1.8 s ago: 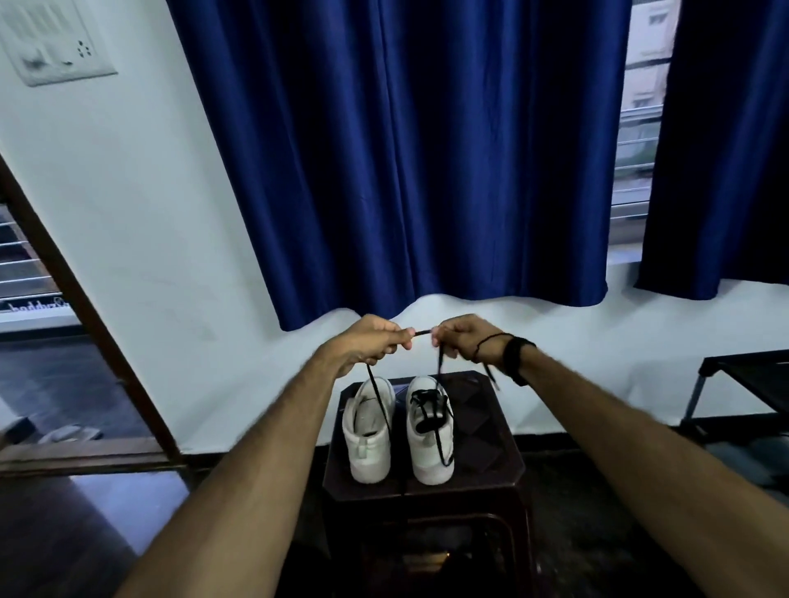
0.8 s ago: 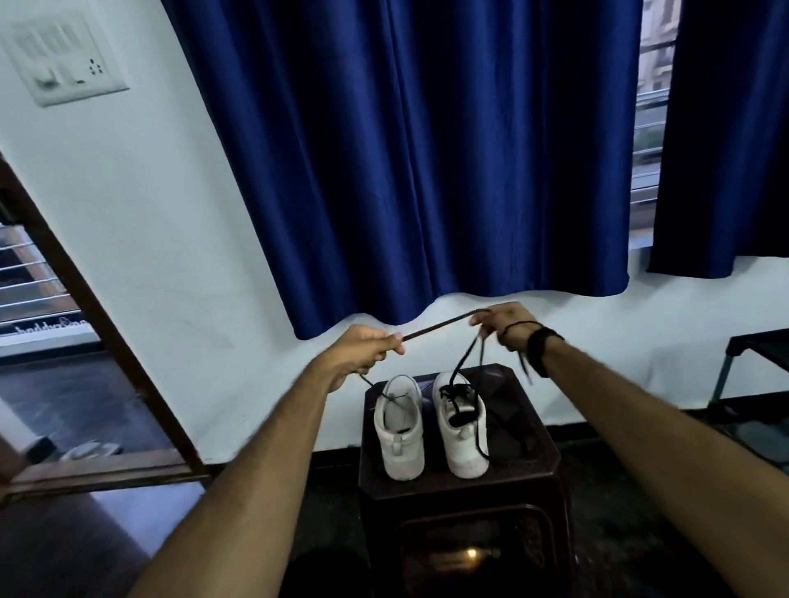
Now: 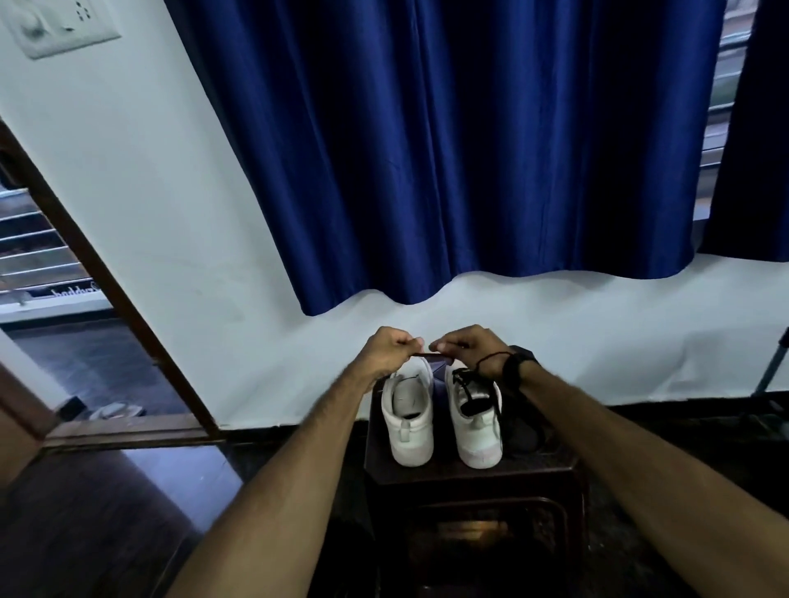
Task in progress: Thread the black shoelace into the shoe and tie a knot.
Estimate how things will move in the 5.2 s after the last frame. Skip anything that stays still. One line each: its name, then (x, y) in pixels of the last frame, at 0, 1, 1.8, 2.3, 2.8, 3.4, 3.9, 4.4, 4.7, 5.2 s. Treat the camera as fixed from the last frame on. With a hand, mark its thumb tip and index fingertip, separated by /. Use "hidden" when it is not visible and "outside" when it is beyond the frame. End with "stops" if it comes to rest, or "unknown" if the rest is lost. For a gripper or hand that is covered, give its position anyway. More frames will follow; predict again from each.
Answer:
black shoelace: (428, 354) (405, 375) (417, 379) (412, 373) (407, 376) (409, 372) (413, 377) (417, 394) (415, 389) (406, 391)
white sneaker: (408, 413) (410, 422) (417, 426) (418, 417) (418, 420) (420, 422) (421, 427) stops
left hand: (425, 339)/(417, 360) (385, 397)/(395, 396) (403, 401)/(404, 390) (400, 418)/(404, 391) (403, 426)/(406, 396) (400, 419)/(397, 379) (398, 413)/(403, 383) (404, 402)/(410, 394) (404, 405)/(411, 401) (402, 399)/(413, 387)
right hand: (436, 346)/(436, 358) (411, 376)/(411, 379) (422, 377)/(422, 379) (411, 373)/(411, 373) (408, 376)/(404, 375) (412, 384)/(400, 384) (413, 384)/(393, 374) (417, 377)/(404, 364) (404, 370)/(399, 359) (417, 382)/(418, 373)

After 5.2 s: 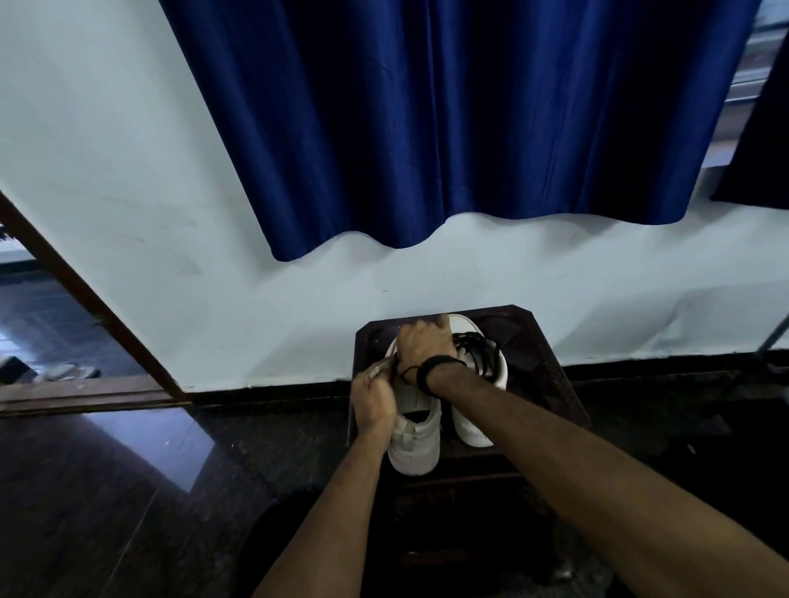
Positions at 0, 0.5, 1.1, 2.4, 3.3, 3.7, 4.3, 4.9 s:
black shoelace: (394, 360) (394, 338) (408, 347) (402, 276) (455, 257) (427, 285) (407, 356) (423, 352)
left hand: (390, 370)/(403, 357) (389, 385)/(375, 349) (369, 304)/(390, 332) (318, 292)/(341, 306) (329, 308)/(315, 319) (465, 300)/(457, 328) (433, 306)/(415, 329) (421, 363)/(415, 365)
right hand: (408, 350)/(408, 339) (407, 285)/(409, 290) (433, 349)/(435, 324) (470, 246)/(471, 270) (481, 230)/(475, 242) (433, 242)/(422, 250) (425, 335)/(405, 305) (428, 336)/(426, 337)

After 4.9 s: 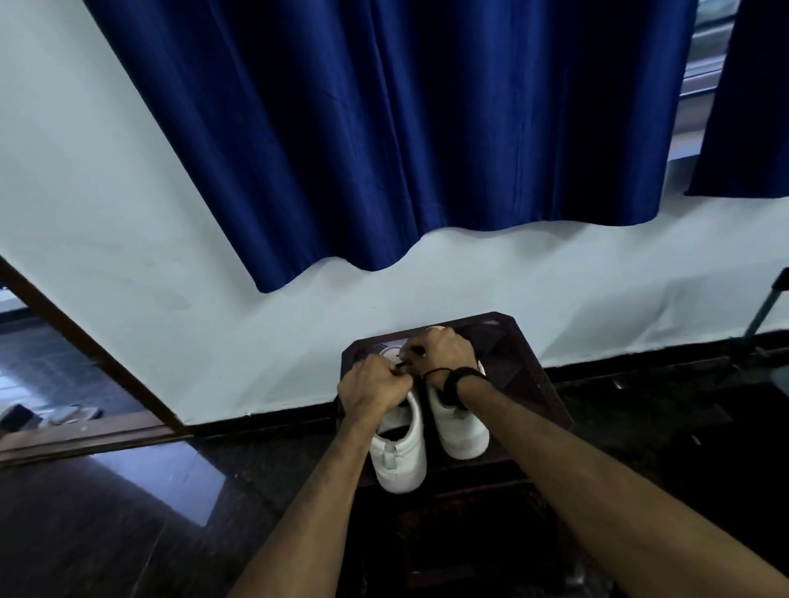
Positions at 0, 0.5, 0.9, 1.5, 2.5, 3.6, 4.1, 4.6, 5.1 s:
black shoelace: (402, 367) (404, 363) (408, 362) (406, 363) (409, 359) (409, 352) (392, 359) (359, 346) (353, 343)
white sneaker: (397, 425) (401, 422) (402, 423) (403, 424) (405, 423) (395, 427) (389, 428) (385, 424) (381, 429)
left hand: (400, 378)/(395, 380) (402, 384)/(407, 388) (414, 384)/(408, 371) (407, 391)/(414, 372) (404, 377)/(409, 368) (389, 372)/(391, 369) (363, 338)/(368, 339) (324, 276)/(328, 272) (344, 268)/(355, 266)
right hand: (405, 351)/(404, 352) (421, 358)/(411, 353) (422, 359)/(413, 357) (424, 362)/(411, 357) (421, 367)/(417, 349) (397, 369)/(418, 380) (393, 392)/(416, 385) (406, 377)/(415, 377) (384, 373)/(405, 365)

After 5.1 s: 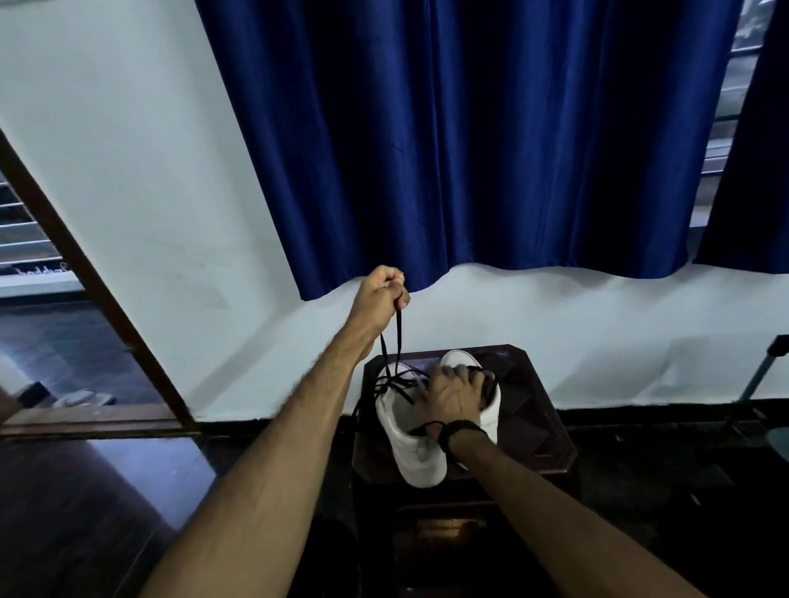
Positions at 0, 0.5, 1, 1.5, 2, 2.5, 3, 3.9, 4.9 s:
black shoelace: (392, 348) (409, 327) (391, 326) (396, 380) (404, 391) (405, 340) (391, 358) (401, 403) (404, 378)
white sneaker: (407, 427) (405, 422) (409, 430) (418, 433) (417, 439) (413, 427) (417, 435) (420, 431) (413, 427)
left hand: (392, 284)/(403, 283) (418, 194)/(430, 198) (380, 213)/(387, 211) (390, 353)/(393, 388) (405, 374)/(414, 378) (401, 299)/(405, 298) (386, 332)/(372, 350) (416, 376)/(403, 386) (408, 369)/(412, 366)
right hand: (411, 380)/(428, 377) (391, 419)/(387, 381) (386, 371)/(400, 349) (404, 374)/(393, 372) (397, 422)/(431, 389) (393, 421)/(419, 399) (401, 385)/(396, 371) (411, 407)/(405, 394) (401, 406)/(419, 396)

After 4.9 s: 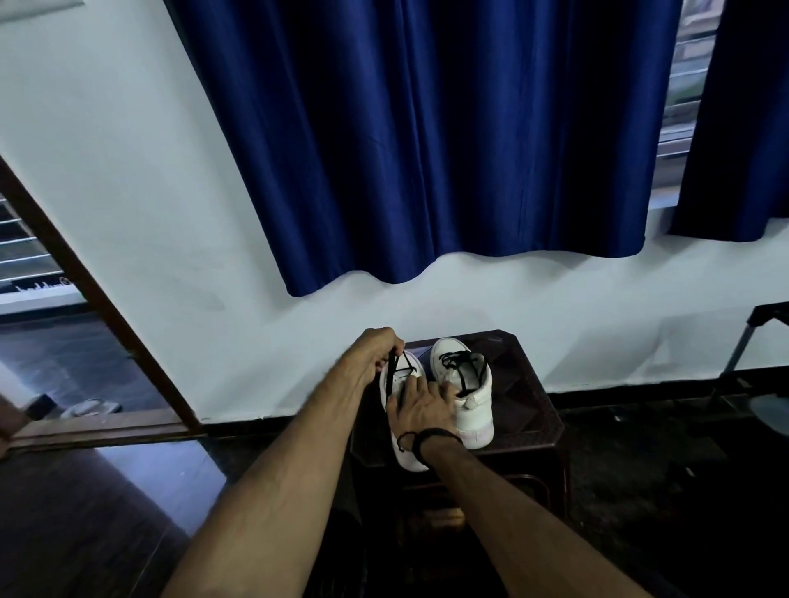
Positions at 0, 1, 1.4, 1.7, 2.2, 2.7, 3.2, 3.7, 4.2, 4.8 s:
black shoelace: (394, 365) (369, 266) (367, 285) (392, 273) (380, 329) (360, 232) (365, 193) (378, 193) (394, 261) (432, 369)
left hand: (398, 356)/(402, 353) (367, 233)/(358, 255) (364, 221)/(346, 239) (327, 242)/(318, 266) (346, 246)/(343, 265) outside outside outside outside (318, 337)/(290, 316)
right hand: (394, 392)/(411, 382) (380, 278)/(372, 291) (348, 269)/(342, 250) (409, 271)/(400, 296) (408, 315)/(399, 317) (296, 16)/(298, 9) outside outside outside (457, 337)/(463, 338)

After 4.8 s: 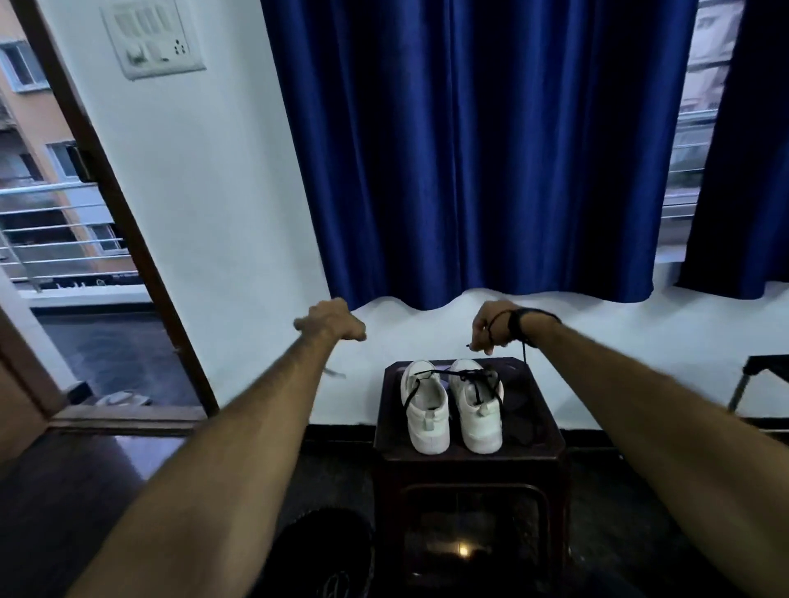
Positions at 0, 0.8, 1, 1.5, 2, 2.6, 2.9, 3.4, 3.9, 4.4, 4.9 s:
black shoelace: (454, 374) (425, 370) (426, 369) (427, 368) (412, 389) (415, 403) (416, 403) (420, 390) (416, 401) stops
left hand: (363, 337)/(341, 319) (414, 396)/(408, 389) (416, 393)/(409, 386) (411, 377)/(404, 381) (410, 386)/(417, 388) (409, 396)/(417, 392) (410, 396)/(418, 390) (411, 390)/(419, 390) (410, 400)/(413, 392) (412, 394)/(413, 389) (412, 392)/(413, 387)
right hand: (477, 349)/(482, 350) (439, 365)/(437, 366) (437, 369)/(440, 368) (426, 346)/(420, 348) (419, 373)/(419, 375) (432, 385)/(428, 387) (428, 383)/(423, 386) (426, 381)/(429, 383) (432, 384)/(431, 386) (427, 386)/(421, 388) (422, 383)/(418, 385)

